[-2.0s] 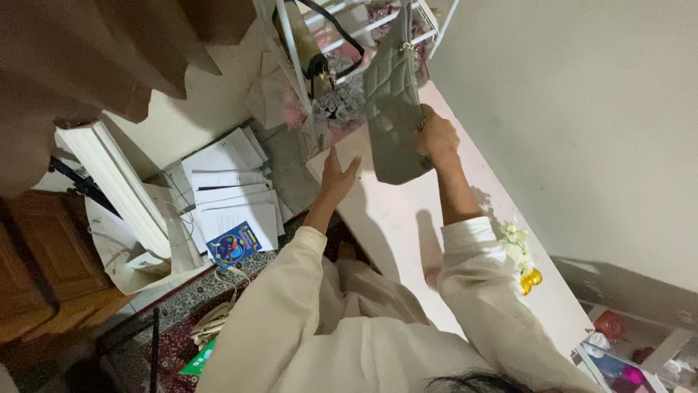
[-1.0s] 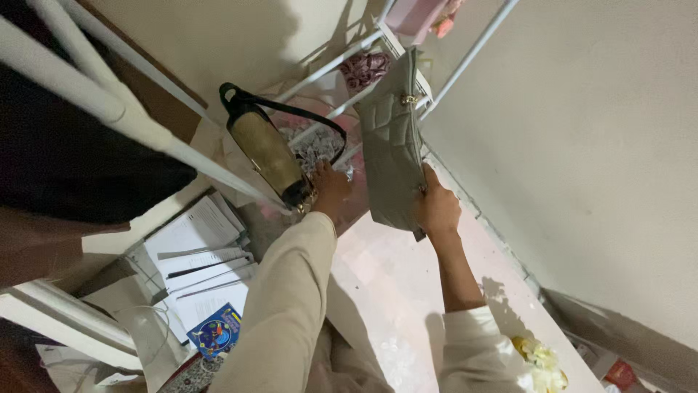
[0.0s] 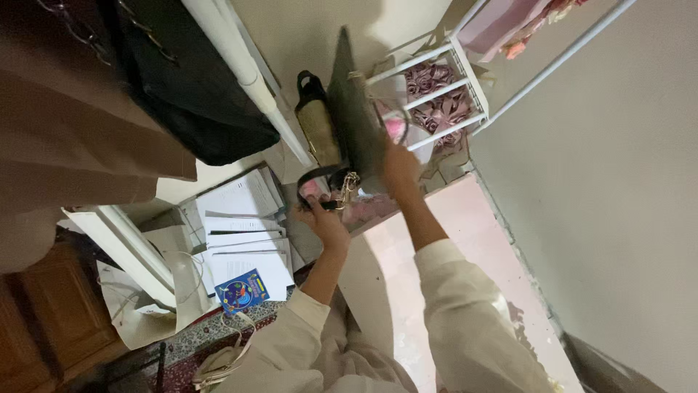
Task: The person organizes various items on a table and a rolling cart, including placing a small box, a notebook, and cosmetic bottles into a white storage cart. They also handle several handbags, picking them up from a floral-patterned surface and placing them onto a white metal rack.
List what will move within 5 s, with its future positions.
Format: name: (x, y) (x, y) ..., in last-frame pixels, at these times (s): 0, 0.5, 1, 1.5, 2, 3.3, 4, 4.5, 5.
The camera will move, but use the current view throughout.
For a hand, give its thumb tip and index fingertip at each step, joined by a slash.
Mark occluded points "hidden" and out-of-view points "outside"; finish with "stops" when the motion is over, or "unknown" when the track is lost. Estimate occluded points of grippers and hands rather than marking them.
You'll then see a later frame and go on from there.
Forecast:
left hand: (311, 196)/(309, 195) (317, 191)/(307, 192) (386, 236)/(363, 213) outside outside outside outside outside outside
right hand: (388, 153)/(385, 131) (368, 153)/(379, 126) (429, 248)/(460, 228) outside outside outside outside outside outside

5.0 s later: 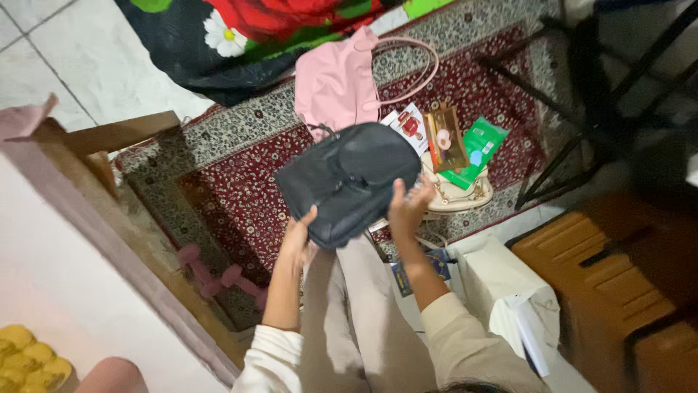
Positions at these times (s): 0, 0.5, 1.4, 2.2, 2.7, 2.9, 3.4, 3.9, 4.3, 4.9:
small black backpack: (349, 182) (302, 196) outside outside outside outside outside outside outside outside
left hand: (316, 209)/(311, 199) (250, 264)/(253, 243) outside outside outside outside outside outside outside outside
right hand: (396, 180)/(421, 175) (372, 177)/(382, 154) unknown

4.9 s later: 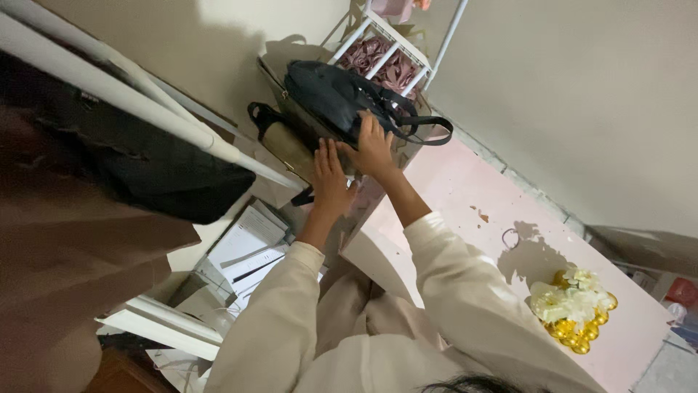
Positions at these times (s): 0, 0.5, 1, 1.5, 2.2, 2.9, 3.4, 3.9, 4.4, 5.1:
small black backpack: (338, 98) (363, 103) stops
left hand: (358, 181)/(329, 140) (371, 255)/(336, 230) outside outside outside outside outside outside (425, 387)/(441, 392) outside
right hand: (339, 144)/(361, 112) (400, 225)/(403, 200) (338, 392)/(314, 392) outside outside outside outside outside outside outside

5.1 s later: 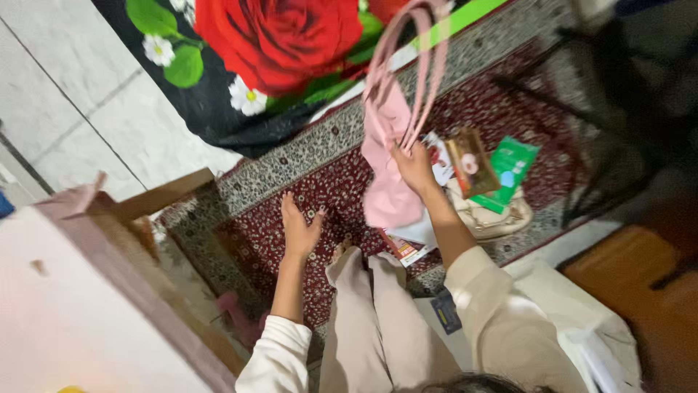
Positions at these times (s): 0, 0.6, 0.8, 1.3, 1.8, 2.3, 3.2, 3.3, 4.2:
pink tote bag: (390, 164) (596, 324) outside outside outside hidden outside hidden outside
left hand: (319, 212)/(287, 193) (389, 243)/(387, 255) (497, 325)/(471, 350) unknown
right hand: (391, 145)/(391, 138) outside outside outside unknown

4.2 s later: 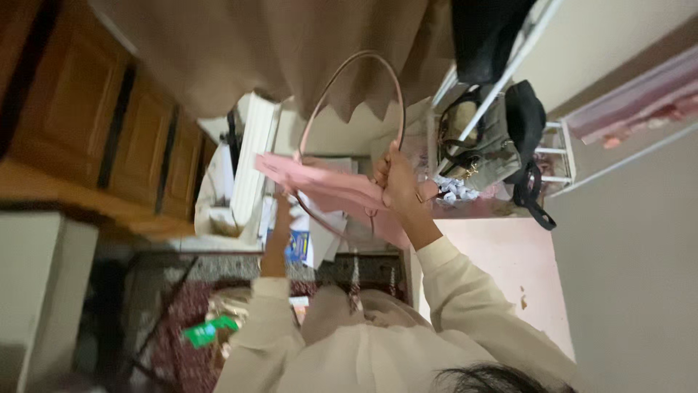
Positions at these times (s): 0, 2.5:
pink tote bag: (333, 191) outside
left hand: (290, 193)/(279, 189) outside

